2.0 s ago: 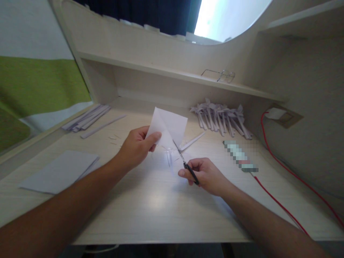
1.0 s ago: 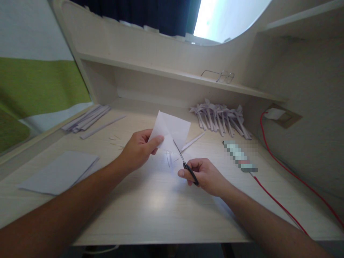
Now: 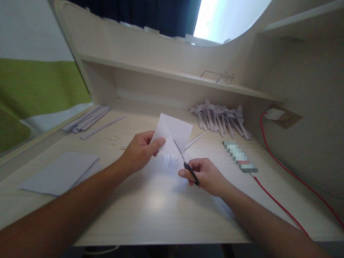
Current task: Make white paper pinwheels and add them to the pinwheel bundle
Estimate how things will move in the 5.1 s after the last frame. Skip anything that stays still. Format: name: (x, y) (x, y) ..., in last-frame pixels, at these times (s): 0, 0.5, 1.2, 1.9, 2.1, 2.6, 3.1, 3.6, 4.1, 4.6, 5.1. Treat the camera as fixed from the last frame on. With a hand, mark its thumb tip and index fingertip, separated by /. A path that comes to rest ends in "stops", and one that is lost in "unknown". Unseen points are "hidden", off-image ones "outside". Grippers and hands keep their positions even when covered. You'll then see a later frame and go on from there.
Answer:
white paper square: (173, 134) (168, 131) (174, 146) (180, 155) (173, 160) (174, 154) stops
black-handled scissors: (185, 163) (189, 162) (211, 170) (220, 168) (220, 168) (220, 168) (220, 168) (220, 168) hidden hidden hidden
left hand: (166, 140)/(157, 151) (164, 137)/(158, 147) (171, 150)/(168, 151) (175, 156)/(175, 158) (175, 161)/(171, 162) (176, 150)/(170, 156) (178, 153)/(173, 157) (177, 153)/(172, 155) (179, 153)/(173, 154) stops
right hand: (177, 173)/(190, 182) (187, 175)/(192, 173) (217, 175)/(220, 171) (187, 159)/(186, 149) (183, 157)/(185, 145) (188, 168)/(179, 164) (188, 168)/(183, 165) (186, 164)/(186, 163) (186, 165)/(187, 165) (187, 164)/(188, 163) (186, 163)/(190, 158)

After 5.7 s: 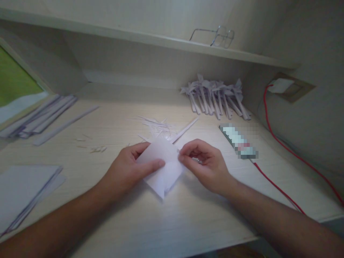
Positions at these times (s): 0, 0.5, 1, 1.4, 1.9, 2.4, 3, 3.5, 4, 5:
white paper square: (163, 163) (159, 154) (156, 156) (157, 152) (157, 152) (157, 153) (163, 164) (159, 152) (156, 152) (158, 154)
left hand: (167, 162)/(164, 157) (164, 150)/(163, 152) (159, 157)/(160, 151) (163, 153)/(163, 155) (163, 153)/(161, 158) (165, 156)/(164, 154) (168, 167)/(163, 171) (167, 156)/(165, 163) (160, 154)/(160, 157) (163, 155)/(160, 162)
right hand: (180, 158)/(182, 157) (183, 159)/(173, 155) (175, 166)/(171, 165) (174, 166)/(172, 164) (176, 165)/(175, 165) (176, 164)/(179, 159) (179, 158)/(186, 153) (175, 160)/(177, 157) (178, 166)/(173, 165) (175, 167)/(178, 164)

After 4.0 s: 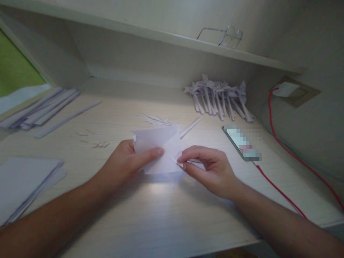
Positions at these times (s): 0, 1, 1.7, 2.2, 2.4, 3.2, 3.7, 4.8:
white paper square: (160, 149) (162, 152) (169, 167) (166, 153) (161, 150) (162, 153) (163, 157) (164, 165)
left hand: (165, 152)/(164, 155) (168, 153)/(164, 160) (173, 166)/(167, 170) (172, 156)/(166, 163) (167, 149)/(160, 157) (167, 152)/(158, 158) (166, 152)/(163, 151) (167, 158)/(161, 165)
right hand: (183, 165)/(178, 164) (179, 165)/(182, 162) (184, 159)/(191, 153) (181, 156)/(185, 153) (186, 161)/(177, 156) (180, 165)/(177, 165) (186, 160)/(183, 156) (181, 155)/(181, 146)

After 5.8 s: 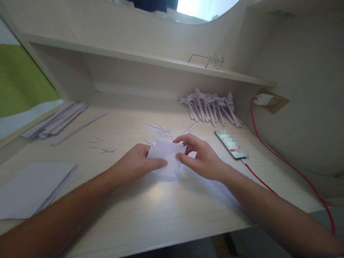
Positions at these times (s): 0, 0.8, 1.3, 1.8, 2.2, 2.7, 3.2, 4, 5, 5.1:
white paper square: (167, 158) (161, 151) (156, 144) (145, 132) (141, 130) (144, 133) (145, 133) (145, 133) (157, 148) (158, 149)
black-handled scissors: hidden (203, 164) (200, 162) (181, 144) (182, 163) (182, 164) (181, 163) (181, 163) (190, 148) (200, 139)
left hand: (167, 164)/(164, 166) (165, 152)/(162, 156) (162, 146)/(159, 149) (152, 134)/(150, 132) (149, 131)/(147, 137) (151, 134)/(150, 140) (151, 135)/(149, 145) (151, 135)/(149, 144) unknown
right hand: (180, 156)/(174, 146) (213, 167)/(211, 165) (208, 165)/(208, 167) (177, 149)/(186, 158) (173, 178)/(188, 172) (173, 178)/(188, 173) (173, 179)/(189, 172) (173, 176)/(189, 171) (179, 161)/(190, 159) (183, 152)/(189, 149)

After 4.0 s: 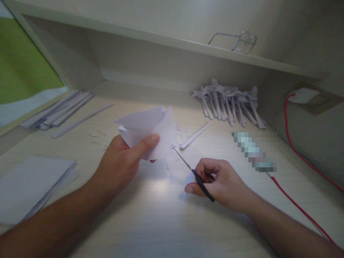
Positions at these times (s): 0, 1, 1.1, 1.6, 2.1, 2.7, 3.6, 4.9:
white paper square: (152, 133) (165, 152) (166, 154) (176, 160) (171, 156) (150, 132) (159, 144) (152, 134)
black-handled scissors: (194, 173) (206, 154) (222, 146) (212, 156) (208, 163) (195, 171) (211, 151) (204, 157)
right hand: (183, 190)/(203, 184) (192, 170)/(205, 167) (198, 161)/(204, 156) (192, 172)/(204, 164) (189, 174)/(200, 169) (185, 192)/(200, 185) (196, 166)/(205, 164) (192, 172)/(198, 171)

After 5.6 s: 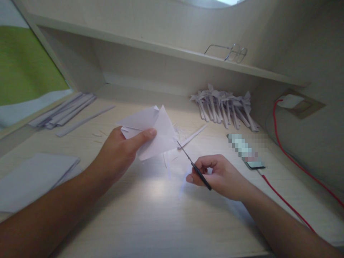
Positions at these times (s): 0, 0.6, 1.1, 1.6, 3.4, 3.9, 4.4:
white paper square: (152, 133) (152, 132) (161, 147) (173, 179) (154, 133) (153, 133) hidden
black-handled scissors: (193, 165) (193, 165) (216, 143) (208, 157) (191, 165) (191, 165) (196, 157)
left hand: (157, 131)/(158, 128) (156, 132)/(158, 130) (168, 148)/(164, 149) (174, 178)/(168, 181) (161, 132)/(160, 138) (161, 131)/(160, 134) unknown
right hand: (185, 180)/(197, 184) (185, 180)/(200, 183) (196, 155)/(201, 154) (191, 170)/(194, 170) (182, 180)/(194, 185) (182, 180)/(197, 184) (187, 171)/(195, 174)

